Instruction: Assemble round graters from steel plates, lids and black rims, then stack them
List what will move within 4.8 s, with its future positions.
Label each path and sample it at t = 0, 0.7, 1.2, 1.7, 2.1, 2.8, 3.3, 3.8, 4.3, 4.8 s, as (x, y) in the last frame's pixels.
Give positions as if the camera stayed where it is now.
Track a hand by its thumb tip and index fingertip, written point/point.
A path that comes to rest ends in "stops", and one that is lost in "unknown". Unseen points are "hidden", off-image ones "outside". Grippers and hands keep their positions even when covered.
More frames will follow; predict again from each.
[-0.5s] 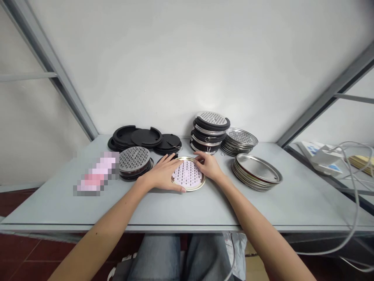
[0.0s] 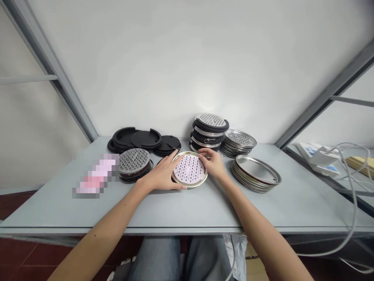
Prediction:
steel plate with white perforated liner: (190, 169) (189, 168) (185, 166) (185, 168) (185, 168) (185, 169) (184, 167) (184, 166) (184, 171) (183, 174)
left hand: (185, 190)/(185, 154) (186, 192)/(183, 151) (185, 185)/(177, 148) (184, 187)/(179, 152) (184, 187)/(180, 153) (183, 188)/(182, 155) (184, 186)/(177, 148) (184, 186)/(179, 148) (185, 191)/(182, 154) (182, 195)/(181, 158)
right hand: (200, 155)/(198, 152) (198, 153)/(196, 151) (191, 185)/(187, 153) (191, 189)/(187, 158) (191, 188)/(187, 159) (191, 190)/(186, 159) (191, 188)/(186, 156) (206, 157)/(202, 152) (239, 141)/(236, 139) (237, 143)/(234, 144)

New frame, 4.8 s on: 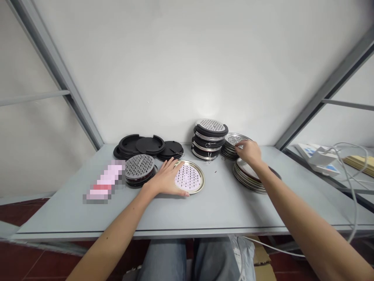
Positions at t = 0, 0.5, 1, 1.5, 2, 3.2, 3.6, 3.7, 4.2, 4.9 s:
perforated steel lid: (237, 141) (237, 135) (255, 124) (196, 150) (193, 151) (201, 154) (202, 152) (200, 152) (201, 158) (194, 166)
left hand: (187, 197)/(185, 162) (188, 195)/(184, 161) (188, 195)/(186, 160) (182, 164)/(177, 147) (176, 160)/(180, 153) (174, 156)/(177, 149) (173, 153)/(183, 151) (179, 157)/(182, 151) (182, 163)/(184, 159) (180, 174)/(186, 170)
right hand: (237, 146)/(234, 147) (243, 138)/(241, 139) (273, 131)/(274, 128) (214, 147)/(212, 146) (213, 148)/(208, 147) (212, 147)/(209, 147) (218, 144)/(215, 143) (218, 145)/(213, 142) (216, 152)/(212, 148) (211, 167)/(204, 164)

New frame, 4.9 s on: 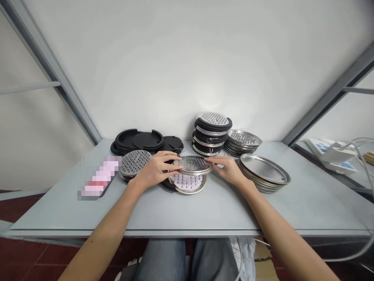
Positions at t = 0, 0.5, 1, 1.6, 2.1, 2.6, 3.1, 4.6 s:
steel plate with white perforated liner: (188, 181) (188, 181) hidden hidden hidden hidden (192, 167) (196, 167)
perforated steel lid: (192, 165) (190, 173) (190, 174) (191, 172) (192, 171) (194, 166) (193, 161) (196, 162)
left hand: (178, 172)/(185, 168) (181, 190)/(188, 171) (185, 198)/(191, 169) (191, 191)/(190, 163) (187, 190)/(191, 166) (191, 181)/(191, 166) (188, 171)/(189, 161) (187, 172)/(190, 161)
right hand: (212, 164)/(204, 160) (212, 170)/(201, 163) (203, 164)/(199, 160) (202, 165)/(200, 159) (203, 167)/(201, 157) (206, 161)/(202, 155) (206, 166)/(202, 156) (209, 165)/(206, 158)

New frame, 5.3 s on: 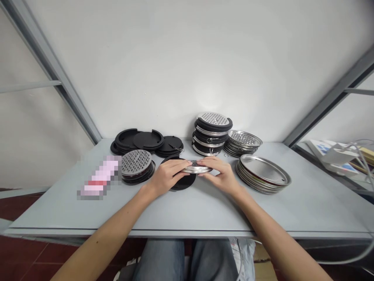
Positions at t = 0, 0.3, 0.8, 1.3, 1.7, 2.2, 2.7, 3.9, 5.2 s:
steel plate with white perforated liner: (196, 170) (197, 166) (197, 167) (200, 167) (199, 164) (196, 163) (196, 157) hidden hidden
perforated steel lid: (196, 165) (197, 162) (197, 161) (200, 160) (199, 157) (196, 159) (196, 152) (193, 167) (192, 170)
left hand: (187, 173)/(193, 164) (182, 168)/(187, 157) (185, 170)/(192, 160) (181, 166)/(186, 156) (187, 172)/(190, 156) (183, 166)/(189, 156) (178, 161)/(180, 151) (184, 197)/(189, 174) (187, 195)/(183, 160)
right hand: (201, 174)/(198, 162) (207, 166)/(204, 157) (209, 166)/(205, 160) (213, 161)/(209, 154) (214, 161)/(210, 153) (208, 164)/(206, 154) (212, 160)/(211, 152) (210, 178)/(203, 176) (204, 184)/(200, 162)

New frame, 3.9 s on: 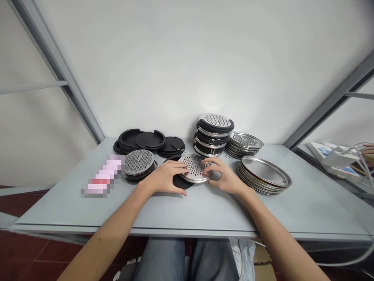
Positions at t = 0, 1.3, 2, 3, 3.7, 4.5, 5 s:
black plastic rim base: (179, 173) (181, 174) (186, 174) stops
left hand: (186, 197)/(191, 174) (189, 195)/(185, 161) (185, 192)/(188, 163) (185, 189)/(176, 149) (185, 190)/(180, 153) (189, 191)/(189, 164) (188, 190)/(186, 162)
right hand: (211, 178)/(205, 176) (206, 185)/(202, 163) (203, 184)/(201, 165) (204, 182)/(201, 160) (201, 183)/(200, 159) (205, 178)/(200, 162) (202, 183)/(199, 163)

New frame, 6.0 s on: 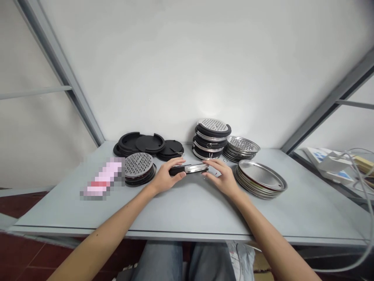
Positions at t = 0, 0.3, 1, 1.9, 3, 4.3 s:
perforated steel lid: (190, 165) (194, 160) (194, 164) (192, 161) hidden (212, 118)
black plastic rim base: (187, 169) (191, 166) (191, 168) (191, 166) (247, 107) (212, 123)
left hand: (186, 173)/(187, 162) (185, 170)/(185, 161) (189, 180)/(188, 163) (185, 172)/(185, 165) (181, 166)/(184, 161) (179, 162)/(185, 166)
right hand: (204, 173)/(202, 162) (208, 167)/(206, 158) (207, 171)/(206, 162) (208, 169)/(207, 161) (260, 118)/(264, 104) (220, 128)/(217, 120)

